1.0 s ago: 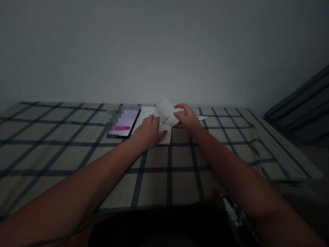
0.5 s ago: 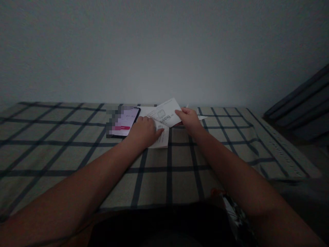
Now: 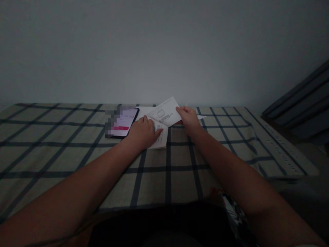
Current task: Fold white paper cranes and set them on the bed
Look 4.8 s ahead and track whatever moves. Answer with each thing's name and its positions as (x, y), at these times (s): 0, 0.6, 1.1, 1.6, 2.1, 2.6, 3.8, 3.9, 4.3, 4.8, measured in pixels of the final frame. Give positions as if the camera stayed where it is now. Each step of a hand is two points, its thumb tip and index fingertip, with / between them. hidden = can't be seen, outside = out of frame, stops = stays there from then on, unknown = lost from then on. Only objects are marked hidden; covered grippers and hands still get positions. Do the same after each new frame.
white printed paper sheet: (165, 112) (166, 112) (166, 111) (179, 105) (178, 100) (158, 100) (152, 113) (152, 114) (152, 109) (162, 110)
left hand: (162, 129)/(150, 122) (164, 127)/(150, 120) (163, 127)/(150, 121) (163, 128)/(150, 122) (161, 128)/(158, 120) (149, 105)/(163, 105) (146, 108)/(153, 104) (145, 108)/(152, 104) (147, 107)/(153, 103) (163, 114)/(161, 111)
right hand: (176, 108)/(176, 112) (178, 107)/(178, 111) (179, 106)/(179, 110) (191, 101)/(190, 105) (190, 99)/(188, 103) (171, 114)/(168, 113) (162, 135)/(162, 124) (163, 134)/(161, 123) (163, 125)/(163, 126) (169, 114)/(172, 114)

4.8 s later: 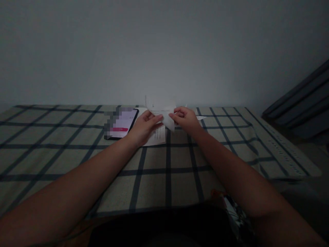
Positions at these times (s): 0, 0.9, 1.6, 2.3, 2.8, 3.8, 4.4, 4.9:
white printed paper sheet: (161, 111) (157, 110) (157, 111) (156, 111) (157, 111) (154, 110) (154, 110) (156, 112)
right hand: (169, 115)/(171, 115) (169, 114)/(169, 116) (169, 114)/(170, 117) (168, 116)/(169, 119) (168, 114)/(170, 120) (166, 119)/(168, 125) (166, 120)/(167, 125) (167, 117)/(168, 123)

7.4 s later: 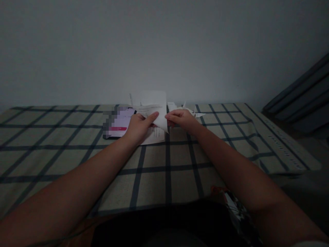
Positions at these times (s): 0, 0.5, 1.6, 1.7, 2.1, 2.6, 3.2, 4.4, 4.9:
white printed paper sheet: (153, 106) (154, 105) (156, 109) (157, 109) (156, 109) (156, 109) (157, 110) (156, 106) (162, 103)
left hand: (159, 114)/(158, 114) (164, 117)/(163, 118) (165, 122)/(163, 122) (165, 122)/(163, 123) (160, 113)/(159, 112) (159, 112)/(158, 112) (160, 114)/(158, 114) (165, 120)/(168, 119) (166, 118)/(166, 122)
right hand: (165, 117)/(165, 121) (165, 116)/(167, 121) (167, 111)/(169, 117) (167, 111)/(169, 116) (166, 114)/(168, 119) (166, 113)/(169, 121) (166, 114)/(167, 120) (166, 110)/(168, 118) (169, 108)/(169, 115)

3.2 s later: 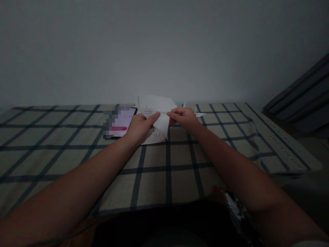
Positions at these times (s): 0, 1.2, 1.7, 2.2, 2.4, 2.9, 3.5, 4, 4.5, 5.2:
white printed paper sheet: (157, 110) (157, 105) (162, 103) (162, 103) (163, 102) (164, 101) (168, 98) (168, 98) (159, 106) (158, 108)
left hand: (160, 113)/(159, 113) (166, 120)/(168, 119) (167, 118)/(166, 122) (168, 122)/(169, 121) (167, 124)/(168, 122) (167, 124)/(169, 122) (168, 128)/(170, 121) (169, 125)/(171, 120) (165, 119)/(165, 118) (164, 117)/(164, 116)
right hand: (166, 114)/(168, 119) (167, 110)/(168, 117) (169, 108)/(170, 115) (169, 108)/(170, 116) (171, 106)/(172, 114) (171, 105)/(174, 113) (175, 102)/(177, 111) (174, 102)/(176, 110) (168, 110)/(170, 117) (167, 111)/(169, 117)

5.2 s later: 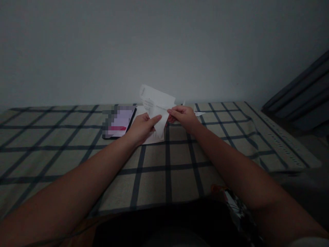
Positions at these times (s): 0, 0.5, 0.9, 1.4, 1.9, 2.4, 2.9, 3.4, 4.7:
white printed paper sheet: (157, 107) (162, 104) (164, 102) (163, 104) (158, 109) (160, 110) (159, 112) (159, 112) (163, 102)
right hand: (166, 110)/(168, 117) (168, 108)/(171, 112) (169, 105)/(174, 111) (170, 107)/(173, 112) (168, 108)/(168, 114) (166, 111)/(170, 117) (166, 114)/(169, 118) (166, 114)/(169, 119) (169, 106)/(173, 112)

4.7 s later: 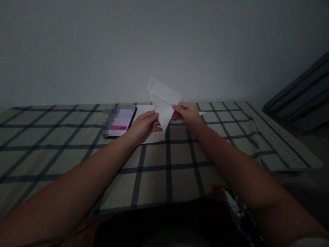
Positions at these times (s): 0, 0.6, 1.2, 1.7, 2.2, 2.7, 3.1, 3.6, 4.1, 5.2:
white printed paper sheet: (164, 102) (165, 101) (167, 97) (172, 92) (167, 96) (165, 99) (164, 101) (162, 106) (161, 111) (164, 103)
left hand: (163, 115)/(162, 115) (165, 121)/(165, 113) (169, 126)/(168, 116) (170, 129)/(169, 116) (167, 117)/(167, 120) (165, 115)/(162, 123) (165, 116)/(162, 123) (165, 116)/(162, 119) (152, 104)/(148, 111) (153, 114)/(147, 108)
right hand: (170, 105)/(173, 112) (170, 105)/(174, 111) (172, 102)/(176, 110) (177, 99)/(179, 106) (172, 103)/(176, 109) (171, 105)/(174, 111) (171, 104)/(174, 111) (169, 108)/(173, 115) (169, 112)/(175, 116) (172, 111)/(172, 101)

